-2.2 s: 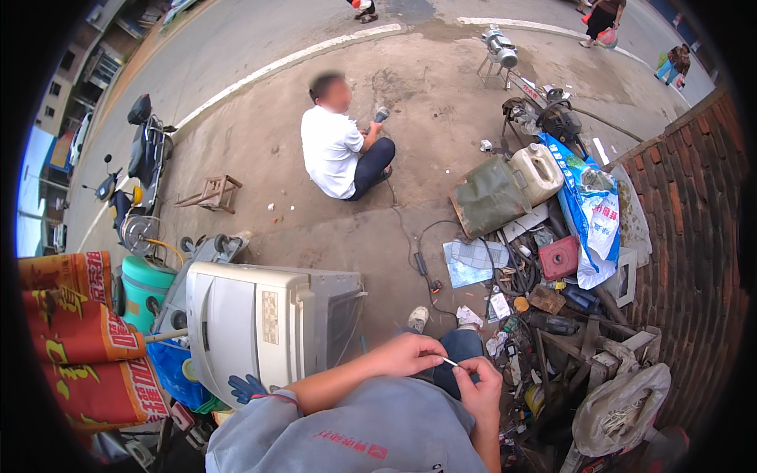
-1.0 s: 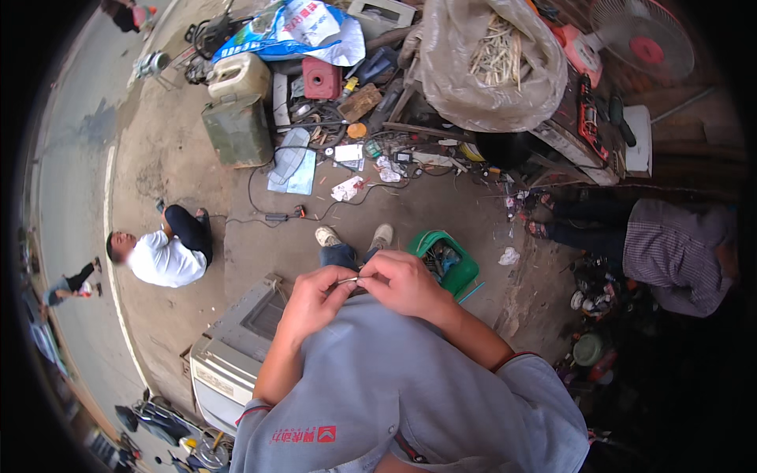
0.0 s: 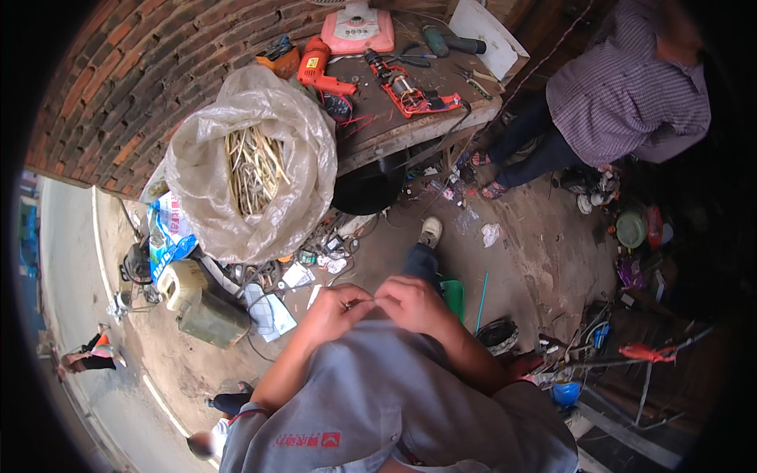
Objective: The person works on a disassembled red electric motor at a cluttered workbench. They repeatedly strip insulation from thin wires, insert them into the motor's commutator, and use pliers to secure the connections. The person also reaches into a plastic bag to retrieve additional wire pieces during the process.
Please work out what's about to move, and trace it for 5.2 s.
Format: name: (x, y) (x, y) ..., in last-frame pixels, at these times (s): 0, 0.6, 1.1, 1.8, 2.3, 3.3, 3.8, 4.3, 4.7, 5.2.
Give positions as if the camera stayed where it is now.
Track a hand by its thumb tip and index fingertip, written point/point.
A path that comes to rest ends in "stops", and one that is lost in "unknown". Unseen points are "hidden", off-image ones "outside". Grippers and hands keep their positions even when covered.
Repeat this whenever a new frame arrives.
short white insulating sleeve: (361, 302) (428, 183) (410, 150) (404, 141) (397, 135) (398, 137) (400, 136) (400, 137) (404, 138) (406, 141)
small brush holder with thin lead wire: hidden (417, 113) (410, 106) (408, 111) (404, 120) (402, 126) stops
left hand: (369, 305)/(370, 301) (433, 177)/(434, 178) (406, 143)/(409, 145) (401, 133)/(403, 135) (398, 136)/(397, 137) (399, 137)/(399, 136) (393, 131)/(400, 135) (396, 132)/(402, 137) (399, 135)/(404, 137) (401, 135)/(405, 139)
right hand: (381, 299)/(382, 298) (454, 152)/(455, 149) (418, 120)/(411, 110) (411, 120)/(414, 118) (410, 127)/(407, 124) (403, 124)/(404, 127) (405, 125)/(404, 127) (404, 125)/(402, 126) (407, 123)/(407, 124) (409, 126)/(409, 127)

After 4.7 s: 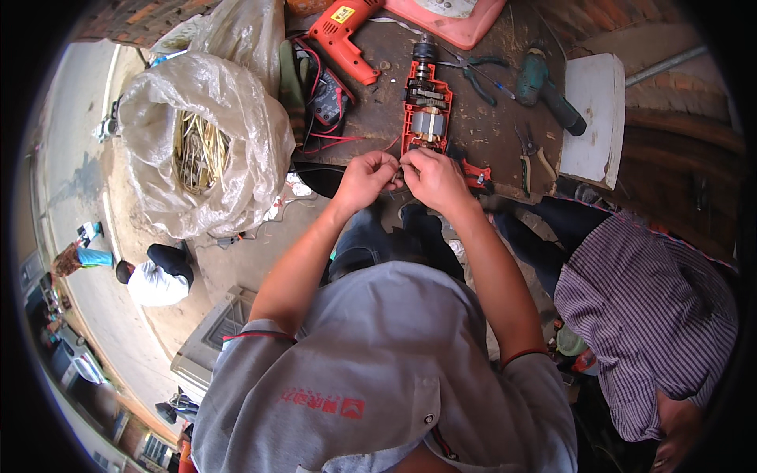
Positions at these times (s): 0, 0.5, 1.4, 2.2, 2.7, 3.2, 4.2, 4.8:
small brush holder with thin lead wire: (401, 169) (401, 172) (403, 173) (405, 172) (410, 175) (413, 175) (404, 163) (419, 164)
left hand: (394, 164)/(398, 168) (397, 165)/(399, 170) (398, 166)/(403, 172) (401, 172)/(405, 175) (402, 169)/(409, 169) (404, 170)/(412, 171) (385, 187)/(386, 186) (414, 166)/(416, 157)
right hand: (407, 164)/(408, 163) (408, 166)/(409, 166) (410, 172)/(410, 170) (412, 173)/(413, 171) (417, 180)/(420, 176) (419, 178)/(421, 174) (412, 170)/(409, 164) (487, 154)/(503, 149)

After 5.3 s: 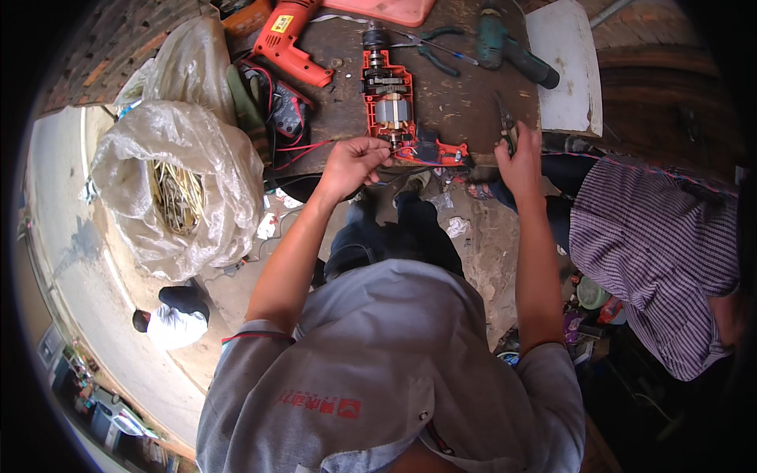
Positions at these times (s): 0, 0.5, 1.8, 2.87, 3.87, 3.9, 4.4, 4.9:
wire stripper with tan handles: (509, 129) (413, 180) (408, 171) (415, 166) (410, 165) (410, 165) (494, 122) (489, 125)
right hand: (495, 143)/(517, 119) (414, 196)/(431, 161) (412, 190)/(424, 152) (415, 187)/(424, 155) (407, 184)/(426, 153) (407, 183)/(427, 152) (486, 130)/(513, 111) (404, 151)/(406, 145)

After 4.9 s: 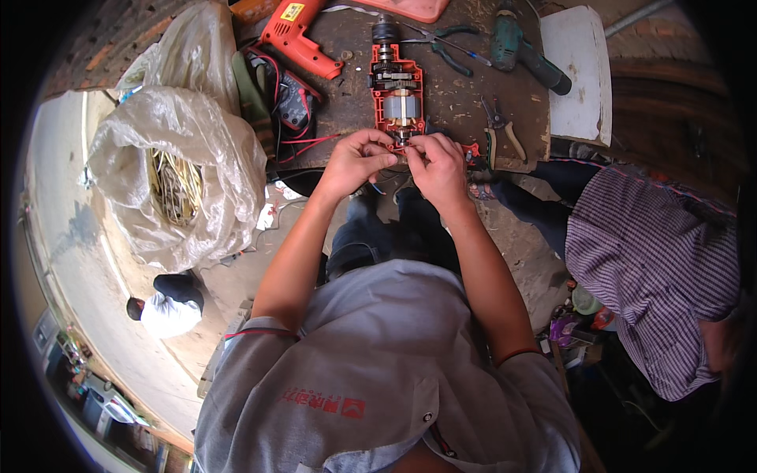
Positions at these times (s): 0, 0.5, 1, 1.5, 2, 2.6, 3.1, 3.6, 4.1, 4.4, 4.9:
short white insulating sleeve: hidden hidden hidden hidden hidden hidden (371, 173) (376, 166) (372, 157) (370, 151) hidden
small brush holder with thin lead wire: (399, 149) (393, 136) (392, 136) (391, 136) (393, 136) (388, 138) (391, 161) (388, 159) (386, 155) (375, 150) (379, 150)
left hand: (393, 157)/(391, 144) (384, 139)/(383, 128) (386, 141)/(386, 128) (384, 144)/(387, 129) (387, 135)/(381, 125) (384, 134)/(374, 124) (366, 172)/(364, 156) (375, 164)/(376, 159) (371, 157)/(373, 155) (366, 154)/(371, 149) (371, 150)/(375, 150)
right hand: (410, 148)/(413, 142) (404, 142)/(407, 138) (402, 139)/(405, 135) (401, 142)/(401, 131) (402, 151)/(398, 138) (423, 141)/(423, 134) (388, 168)/(400, 154) (394, 160)/(401, 156) (395, 157)/(395, 152) (382, 149)/(384, 145) (383, 151)/(385, 148)

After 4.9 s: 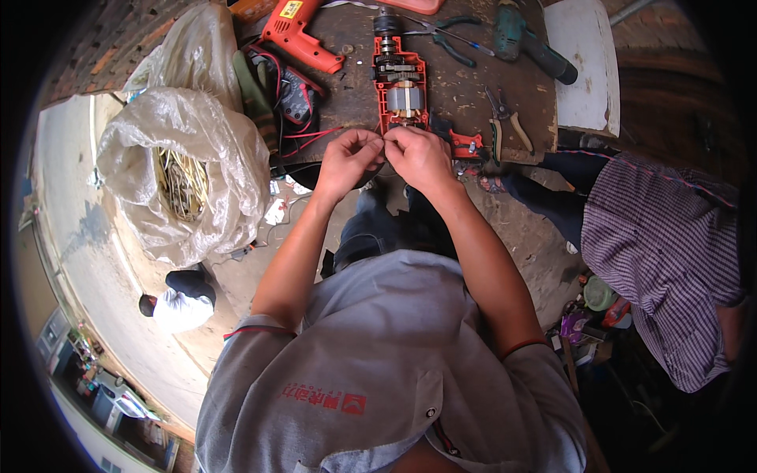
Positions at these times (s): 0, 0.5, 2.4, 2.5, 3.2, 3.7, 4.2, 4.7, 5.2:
small brush holder with thin lead wire: (384, 142) (380, 144) (387, 153) (387, 152) (391, 155) (396, 149) (401, 149) stops
left hand: (376, 142)/(380, 142) (371, 138)/(378, 144) (384, 149)/(383, 149) (382, 150)/(380, 149) (385, 152)/(390, 151) (384, 149)/(391, 148) (395, 151)/(401, 148) stops
right hand: (388, 143)/(390, 140) (387, 140)/(386, 136) (395, 153)/(399, 148) (394, 153)/(398, 148) (400, 154)/(397, 148) (406, 159)/(402, 149) (403, 152)/(409, 150) (410, 146)/(409, 154) (409, 152)/(411, 142)

